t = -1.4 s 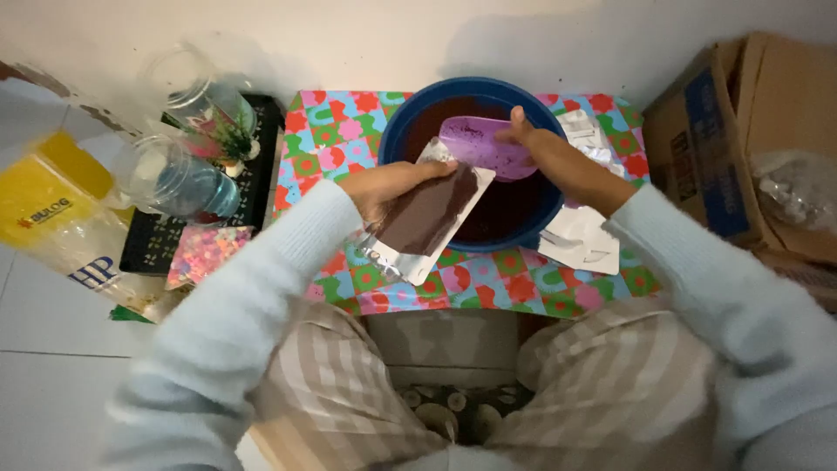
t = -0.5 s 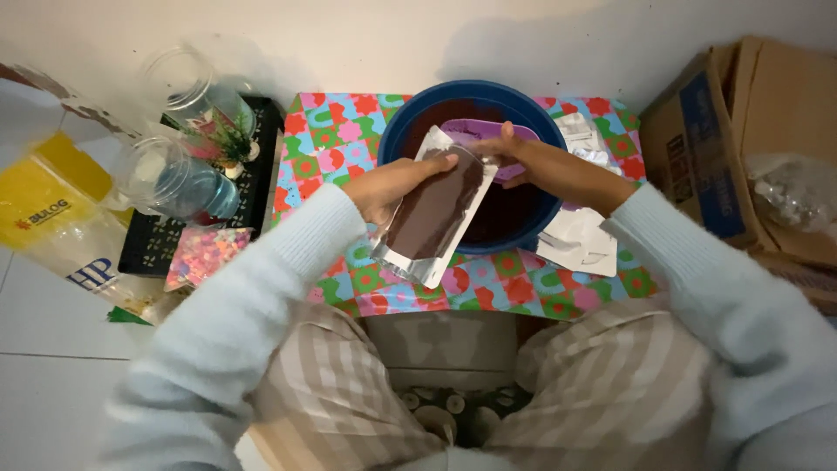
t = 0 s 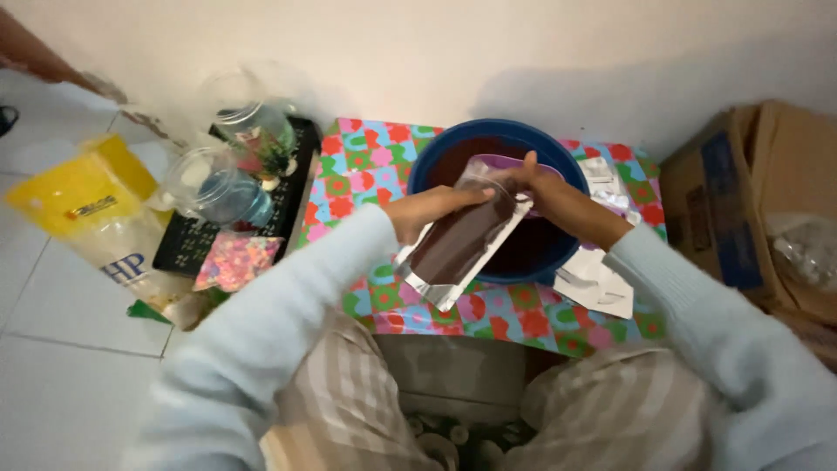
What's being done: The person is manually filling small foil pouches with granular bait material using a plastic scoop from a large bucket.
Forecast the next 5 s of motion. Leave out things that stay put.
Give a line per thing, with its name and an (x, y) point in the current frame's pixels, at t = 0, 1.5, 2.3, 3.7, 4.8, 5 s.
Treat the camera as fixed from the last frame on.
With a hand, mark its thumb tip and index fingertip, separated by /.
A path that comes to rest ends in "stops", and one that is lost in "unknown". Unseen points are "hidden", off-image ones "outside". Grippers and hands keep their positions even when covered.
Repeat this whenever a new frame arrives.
foil pouch filled with brown granules: (466, 233) (464, 230) (468, 236) (489, 182) (496, 164) (502, 172)
left hand: (491, 191)/(477, 210) (493, 188)/(476, 203) (489, 183)/(475, 207) (454, 133)/(478, 162) (465, 108)/(502, 89) (469, 117)/(492, 136)
right hand: (536, 136)/(494, 166) (577, 135)/(518, 177) (558, 146)/(508, 165) (532, 158)/(532, 165) (539, 139)/(521, 107) (549, 122)/(528, 96)

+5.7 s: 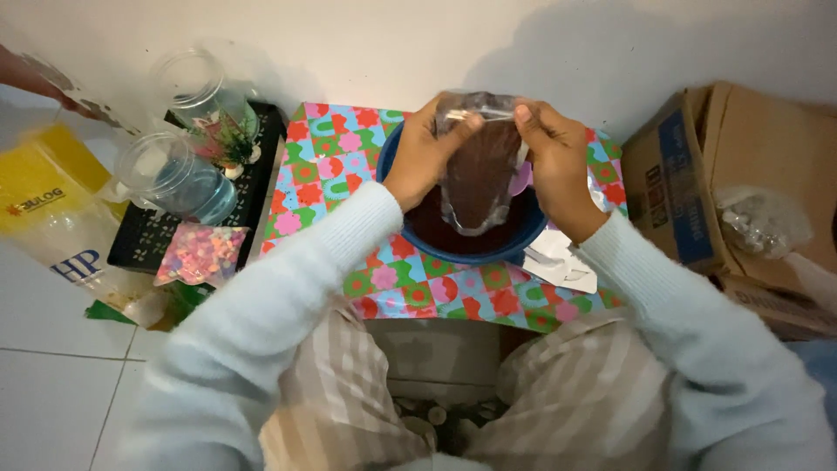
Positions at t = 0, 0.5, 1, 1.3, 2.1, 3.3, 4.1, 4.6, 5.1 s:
foil pouch filled with brown granules: (480, 162) (475, 168) (482, 166) (492, 159) (483, 168) (479, 173) (490, 177) (496, 177) (484, 154)
left hand: (486, 121)/(477, 125) (476, 125)/(476, 118) (485, 128)/(482, 125) (491, 140)/(481, 116) (492, 139)/(489, 139) (468, 134)/(461, 135) (485, 137)/(477, 168) (504, 181)/(495, 157) (491, 148)/(483, 134)
right hand: (523, 106)/(505, 119) (506, 129)/(507, 122) (513, 130)/(515, 125) (520, 122)/(519, 113) (502, 138)/(505, 134) (508, 140)/(520, 140) (543, 113)/(537, 128) (554, 101)/(546, 116) (557, 109)/(548, 156)

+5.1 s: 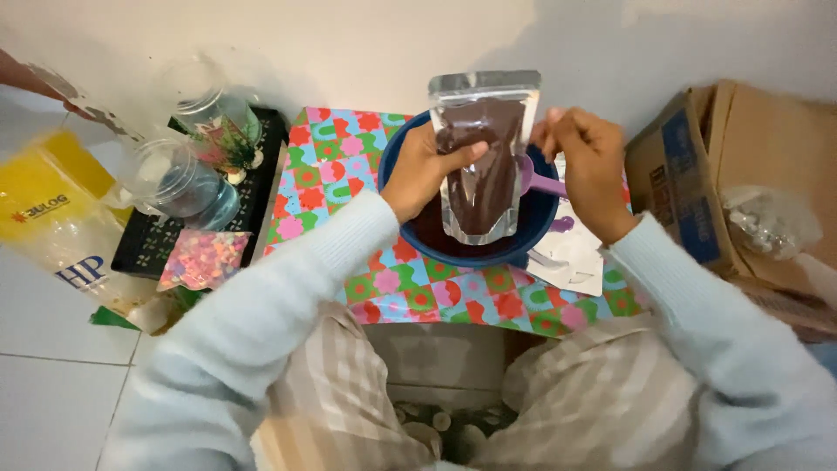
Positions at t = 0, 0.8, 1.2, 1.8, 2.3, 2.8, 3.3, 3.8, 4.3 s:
foil pouch filled with brown granules: (483, 157) (460, 149) (452, 164) (443, 185) (426, 206) (357, 193) (328, 202) (326, 210) (311, 161)
left hand: (489, 151)/(481, 137) (454, 119)/(455, 117) (421, 105)/(417, 121) (445, 157)/(438, 142) (399, 146)/(396, 161) (345, 198)/(337, 205) (312, 213)/(303, 211) (319, 223)/(285, 215) (297, 174)/(289, 168)
right hand: (555, 111)/(546, 158) (479, 184)/(470, 166) (457, 213)/(455, 188) (445, 213)/(438, 206) (420, 230)/(421, 229) (332, 210)/(357, 221) (294, 217)/(322, 221) (301, 221)/(316, 226) (305, 168)/(316, 178)

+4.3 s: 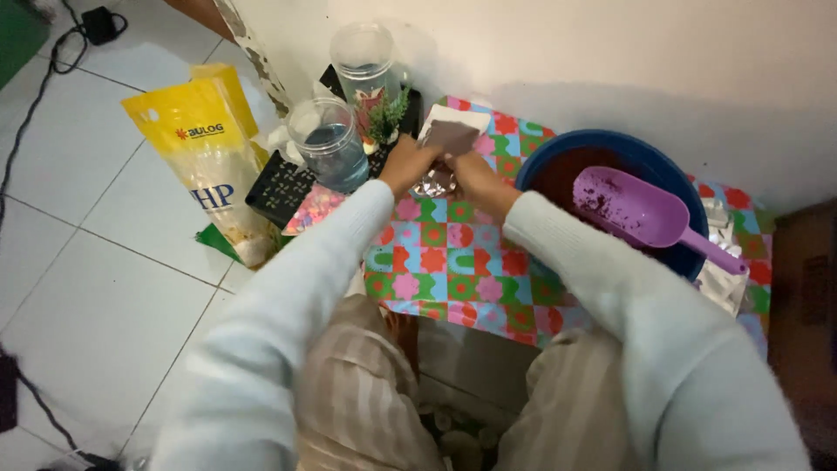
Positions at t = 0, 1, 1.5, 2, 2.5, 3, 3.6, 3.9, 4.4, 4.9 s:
empty silver foil pouch: (719, 280) (719, 280) (719, 280) (761, 311) (792, 265) outside (734, 176) (727, 199) (750, 207) (707, 193)
left hand: (444, 158)/(431, 150) (463, 145)/(435, 117) (639, 214)/(641, 206) (709, 336)/(723, 316) (704, 334)/(720, 295) (740, 216)/(742, 134) (660, 228)/(672, 107) (647, 252)/(699, 138) (684, 251)/(719, 148) (667, 245)/(697, 130)
right hand: (445, 153)/(449, 165) (465, 185)/(462, 169) (709, 195)/(704, 190) (754, 285)/(761, 278) (776, 249)/(781, 244) (813, 182)/(819, 179) (645, 221)/(716, 127) (637, 250)/(728, 132) (660, 240)/(753, 153) (693, 215)/(726, 153)

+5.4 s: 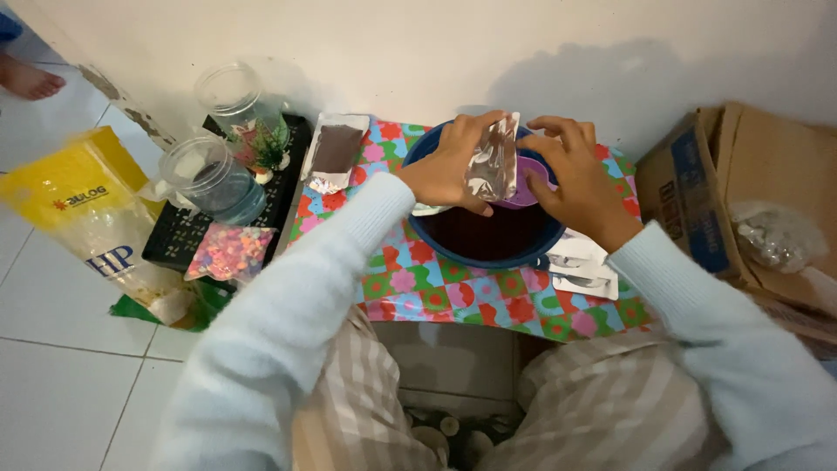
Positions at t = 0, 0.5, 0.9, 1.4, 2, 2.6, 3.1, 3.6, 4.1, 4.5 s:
empty silver foil pouch: (484, 164) (480, 165) (487, 164) (498, 160) (530, 137) (526, 138) (515, 136) (510, 143) (509, 148) (491, 161)
left hand: (498, 215)/(503, 109) (497, 216)/(513, 118) (506, 210)/(515, 114) (507, 202)/(522, 129) (456, 143)/(447, 123) (457, 129)/(453, 130) (445, 122)/(437, 131) (440, 126)/(433, 134) (438, 128)/(438, 135) (511, 217)/(515, 126)
right hand: (524, 170)/(516, 143) (504, 187)/(509, 176) (516, 182)/(511, 164) (517, 174)/(518, 172) (591, 134)/(577, 148) (590, 133)/(577, 151) (574, 136)/(564, 147) (571, 141)/(564, 161) (571, 138)/(557, 158) (541, 145)/(539, 170)

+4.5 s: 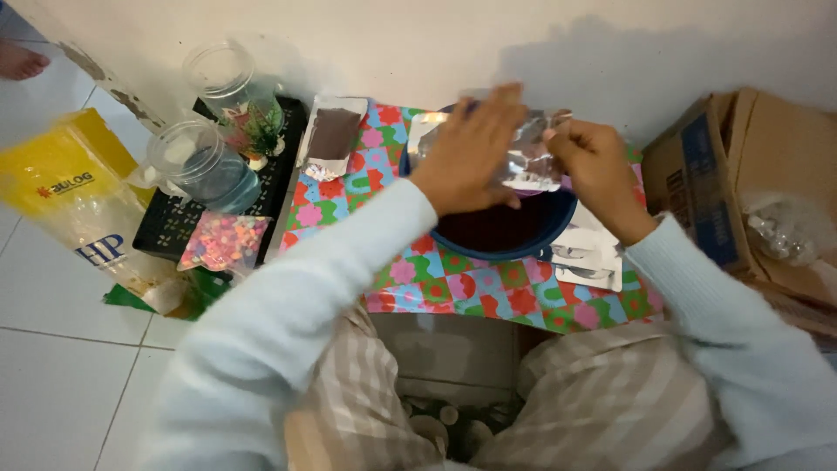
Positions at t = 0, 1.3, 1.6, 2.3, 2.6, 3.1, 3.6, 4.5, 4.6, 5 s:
empty silver foil pouch: (497, 149) (504, 135) (496, 140) (471, 123) (451, 100) (456, 111) (460, 124) (456, 125) (453, 120) (451, 118)
purple plastic scoop: (527, 174) (527, 174) (527, 174) (520, 172) (552, 155) (584, 179) (547, 172) (553, 158) (552, 164) (545, 171)
left hand: (515, 207)/(521, 112) (497, 90)/(472, 82) (517, 114)/(474, 97) (487, 140)/(463, 67) (462, 112)/(437, 48) (478, 126)/(441, 59) (487, 137)/(449, 66) (480, 137)/(443, 68) (479, 131)/(440, 61) (476, 126)/(438, 61)
right hand: (548, 132)/(545, 158) (497, 216)/(496, 186) (484, 221)/(490, 182) (557, 198)/(558, 179) (602, 185)/(596, 150) (592, 209)/(640, 182) (557, 201)/(589, 172) (571, 196)/(597, 172) (576, 202)/(599, 177) (568, 209)/(585, 183)

